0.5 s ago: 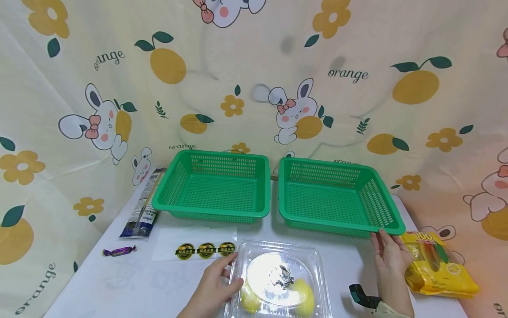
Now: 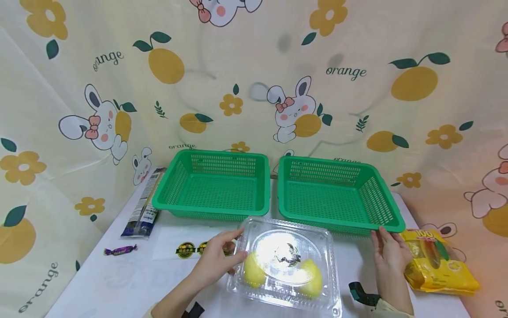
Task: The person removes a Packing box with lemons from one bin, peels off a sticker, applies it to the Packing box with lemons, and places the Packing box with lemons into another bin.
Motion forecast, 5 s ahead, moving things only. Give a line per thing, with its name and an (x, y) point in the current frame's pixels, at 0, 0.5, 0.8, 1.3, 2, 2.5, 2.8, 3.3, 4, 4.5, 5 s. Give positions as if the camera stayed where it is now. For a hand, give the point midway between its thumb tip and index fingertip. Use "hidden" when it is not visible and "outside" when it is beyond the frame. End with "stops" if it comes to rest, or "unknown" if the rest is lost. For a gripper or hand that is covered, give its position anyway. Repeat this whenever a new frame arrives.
clear plastic box with lemons: (286, 265) (305, 221) (325, 199) (339, 176) (343, 173) (347, 172) (344, 180) (342, 186) (341, 192) stops
left hand: (251, 240) (270, 202) (286, 182) (306, 158) (316, 156) (320, 156) (320, 163) (319, 172) (317, 181) (317, 180) (334, 161)

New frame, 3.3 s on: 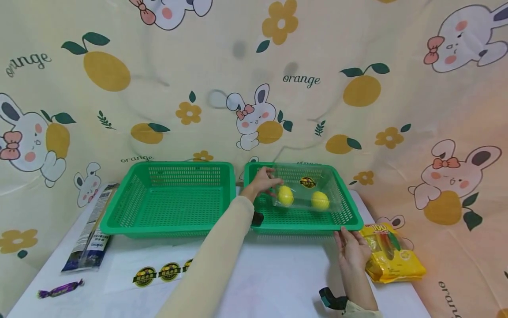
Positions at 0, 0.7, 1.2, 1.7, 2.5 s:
left hand: (284, 176) (282, 185) (282, 184) (297, 165) (237, 228)

